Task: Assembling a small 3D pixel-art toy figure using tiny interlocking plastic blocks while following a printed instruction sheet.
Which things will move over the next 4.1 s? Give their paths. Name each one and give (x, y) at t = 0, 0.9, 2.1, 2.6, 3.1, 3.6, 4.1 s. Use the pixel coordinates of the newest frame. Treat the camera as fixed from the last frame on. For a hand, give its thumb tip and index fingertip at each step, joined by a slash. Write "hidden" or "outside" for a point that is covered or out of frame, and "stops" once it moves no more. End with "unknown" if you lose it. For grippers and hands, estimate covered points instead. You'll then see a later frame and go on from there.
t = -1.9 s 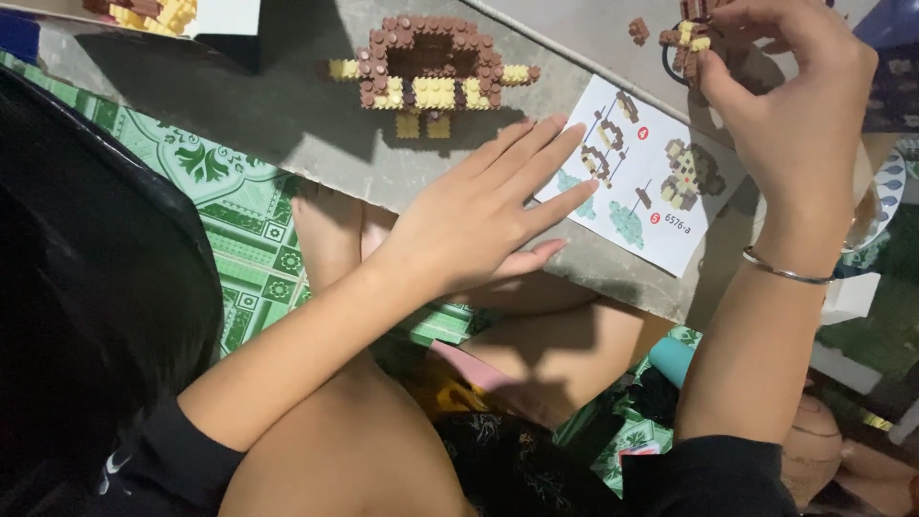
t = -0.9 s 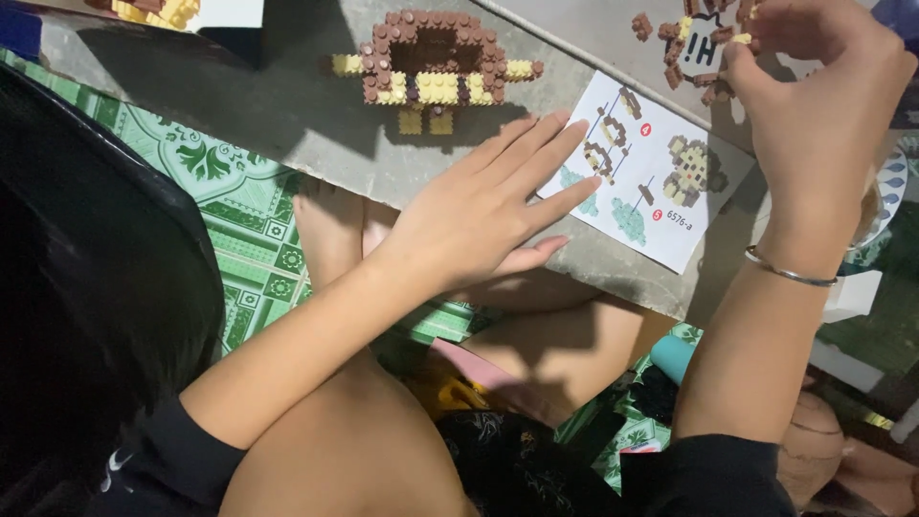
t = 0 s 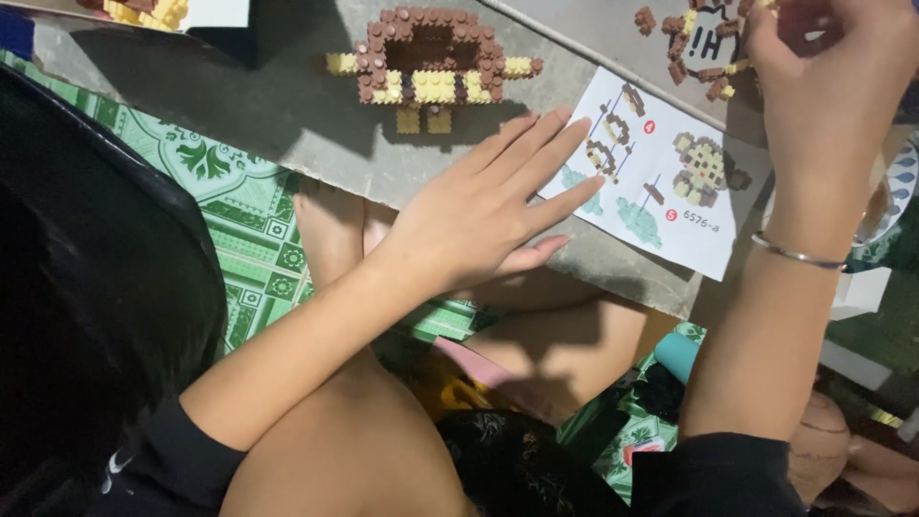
printed instruction sheet: (653, 172) (664, 169) (670, 159) (680, 152) (682, 151) (680, 151) (675, 149)
yellow block: (765, 6) hidden hidden (666, 169) (647, 181) (638, 184) (626, 180)
left hand: (567, 239)/(594, 181) (619, 208)/(611, 125) (597, 172)/(604, 94) (630, 142)/(630, 154) (616, 173)/(614, 172) (619, 176)/(606, 188) (595, 186)/(591, 169)
right hand: (765, 0)/(768, 13) (705, 196)/(703, 174) (697, 180)/(713, 181) (673, 178)/(679, 160) (658, 181)/(658, 174) (644, 186)/(649, 179) (632, 183)/(639, 178)

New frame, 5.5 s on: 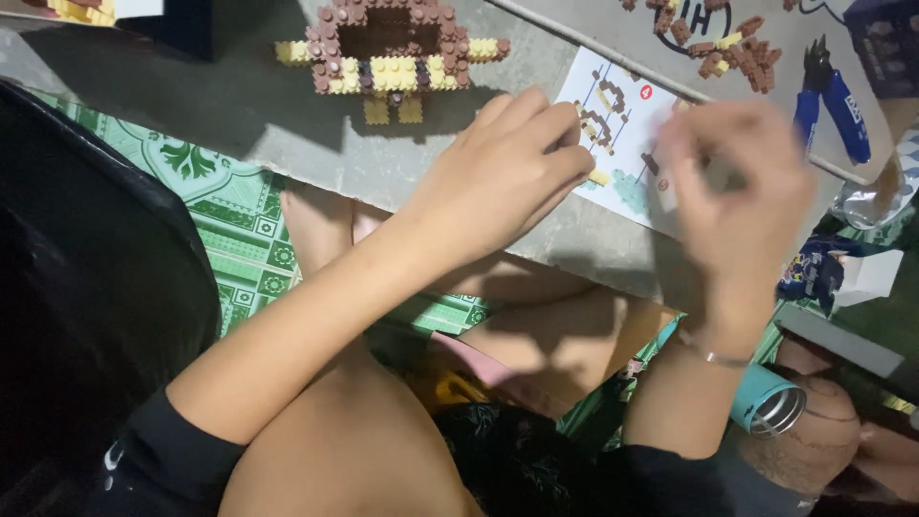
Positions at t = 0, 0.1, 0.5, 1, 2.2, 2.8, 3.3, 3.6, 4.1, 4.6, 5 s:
yellow block: hidden hidden hidden hidden (626, 167) (609, 189) stops
small yellow block: (721, 66) (721, 66) (721, 66) (721, 66) (721, 66) (721, 66) (721, 66) (721, 66) (721, 66) (713, 68) (620, 203)
right hand: (661, 126)/(660, 123) (734, 59)/(732, 42) (740, 28)/(735, 39) (780, 21)/(770, 18) (629, 176)/(635, 167) (613, 192)/(619, 185) (610, 193)/(615, 186) (610, 192)/(614, 187) (612, 188)/(617, 190) (720, 71)/(717, 64) (621, 202)/(631, 195)

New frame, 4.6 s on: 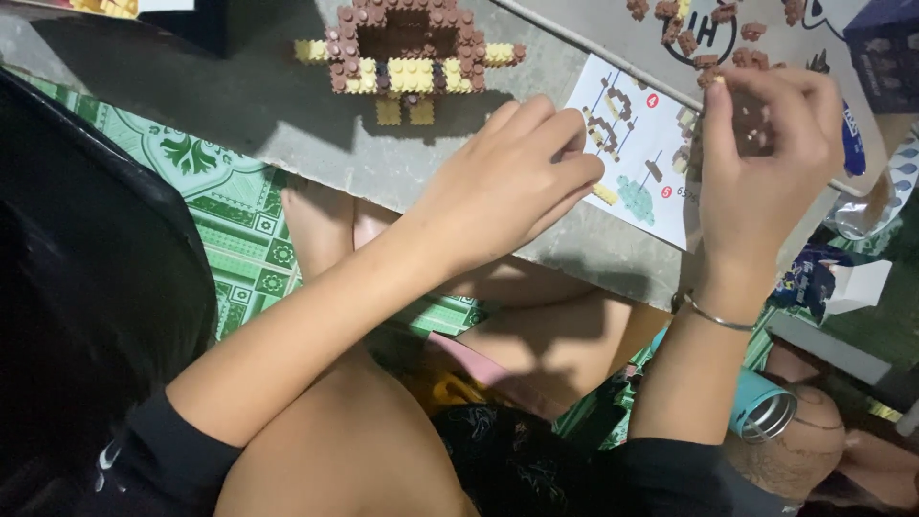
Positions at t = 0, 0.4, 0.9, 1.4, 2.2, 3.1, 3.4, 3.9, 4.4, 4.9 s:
small yellow block: (718, 79) (626, 209) (625, 199) (624, 197) (622, 199) (620, 198) (621, 199) (603, 204) (591, 205) (591, 197)
brown block: (707, 78) (707, 78) (707, 78) (707, 78) (707, 78) (707, 78) (707, 78) (714, 70) (657, 151) (615, 197)
left hand: (586, 183)/(566, 181) (594, 181)/(569, 180) (594, 180)/(565, 180) (594, 183)/(567, 178) (594, 183)/(566, 179) (594, 183)/(567, 179) (588, 184)/(568, 176) (562, 184)/(582, 162) (567, 195)/(594, 161) (583, 204)/(595, 164)
right hand: (726, 82)/(723, 76) (626, 209)/(637, 201) (632, 202)/(635, 195) (626, 199)/(632, 196) (623, 200)/(628, 196) (624, 206)/(625, 209) (676, 168)/(678, 157) (713, 81)/(715, 72) (654, 158)/(660, 142) (618, 198)/(623, 195)

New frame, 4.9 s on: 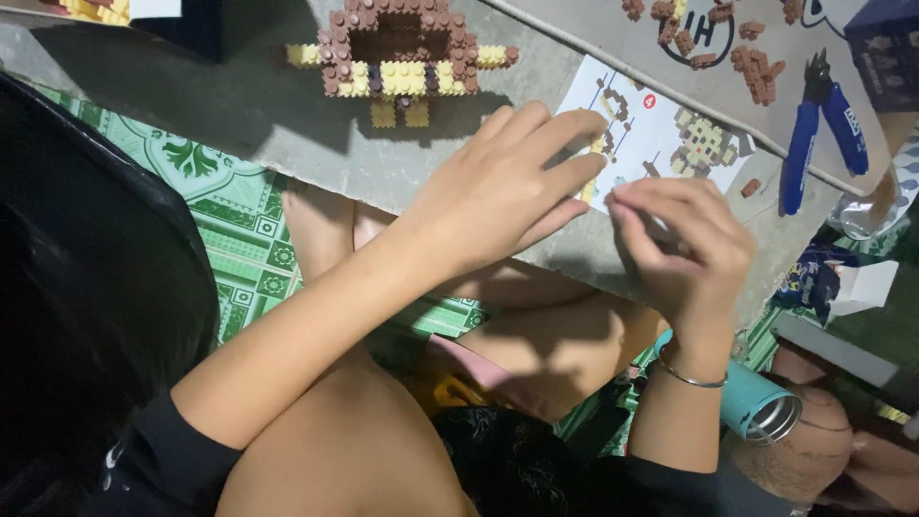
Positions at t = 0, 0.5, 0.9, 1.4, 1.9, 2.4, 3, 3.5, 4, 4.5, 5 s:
brown block: (704, 60) (704, 60) (704, 60) (704, 60) (699, 54) (619, 202) (613, 200) (612, 201) stops
right hand: (614, 200)/(619, 196) (600, 202)/(607, 205) (602, 201)/(603, 205) (619, 199)/(612, 188) (711, 61)/(707, 44) (624, 205)/(623, 193) (624, 198)/(619, 191) (622, 199)/(619, 193) (620, 200)/(618, 194) (617, 199)/(617, 199) (634, 201)/(634, 234)

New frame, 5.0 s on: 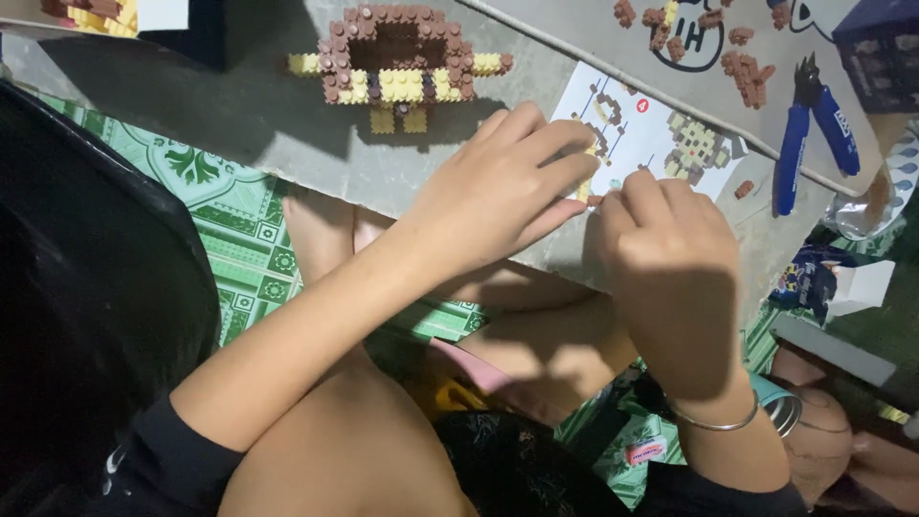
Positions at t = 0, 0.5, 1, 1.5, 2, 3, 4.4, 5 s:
yellow block: (586, 182) (576, 194) (566, 205) (563, 210) (558, 209) (559, 210) (557, 213) hidden
yellow block: (583, 191) (579, 200) (576, 210) (573, 212) (571, 214) (571, 215) (570, 216) hidden
small yellow block: (582, 198) (583, 206) (585, 214) (583, 215) (581, 217) stops
brown block: (595, 200) (589, 201) (590, 202) (587, 205) (586, 205) (588, 205) (586, 208) (587, 217)
brown block: (605, 196) (600, 192) (596, 188) (593, 192) (593, 189) (593, 193) (592, 196) (595, 214)
brown block: (744, 190) (744, 190) (748, 188) (692, 194) (616, 195) (601, 197) stops
left hand: (577, 207)/(580, 169) (577, 203)/(585, 174) (575, 221)/(587, 172) (574, 226)/(592, 173) (575, 227)/(592, 174) (576, 225)/(590, 176) (573, 229)/(586, 184) (572, 218)/(588, 190)
right hand: (630, 202)/(630, 234) (618, 202)/(615, 217) (763, 186)/(767, 163) (699, 200)/(709, 183) (618, 207)/(622, 190) (605, 203)/(610, 187) (648, 189)/(648, 167) (761, 89)/(780, 73)

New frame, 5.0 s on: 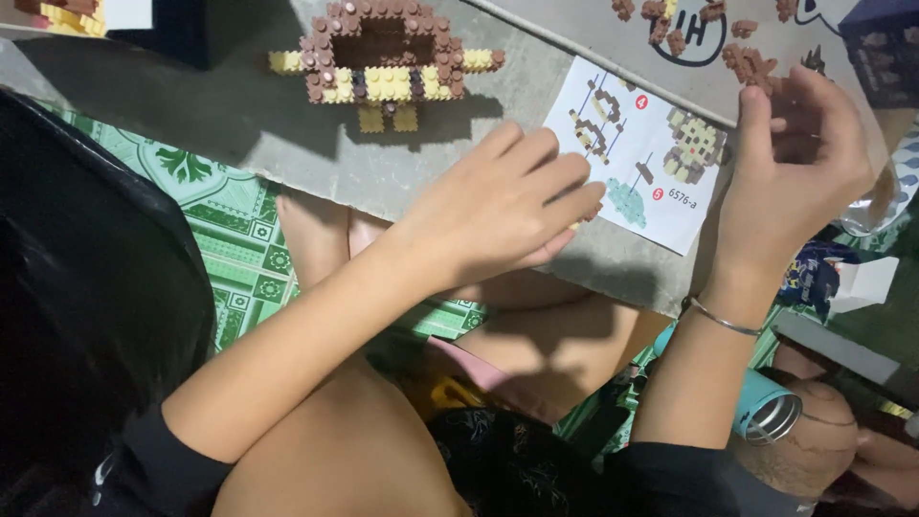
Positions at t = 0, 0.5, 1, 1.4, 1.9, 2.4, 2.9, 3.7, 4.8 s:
brown block: (593, 211) (579, 227) stops
brown block: (761, 86) (763, 86) (772, 99) (610, 169) (604, 184) (614, 182) (592, 175) stops
left hand: (566, 221)/(582, 193) (569, 248)/(611, 163) (574, 229)/(568, 159) (576, 231)/(573, 166) (569, 236)/(577, 160) (573, 233)/(573, 168) (574, 234)/(571, 167) (579, 234)/(571, 169) (567, 235)/(576, 170)
right hand: (762, 87)/(782, 71) (766, 88)/(777, 79) (773, 95)/(796, 90) (620, 172)/(626, 163) (623, 174)/(616, 174) (618, 190)/(618, 171) (602, 171)/(600, 168) (601, 174)/(597, 171) (672, 55)/(669, 47)

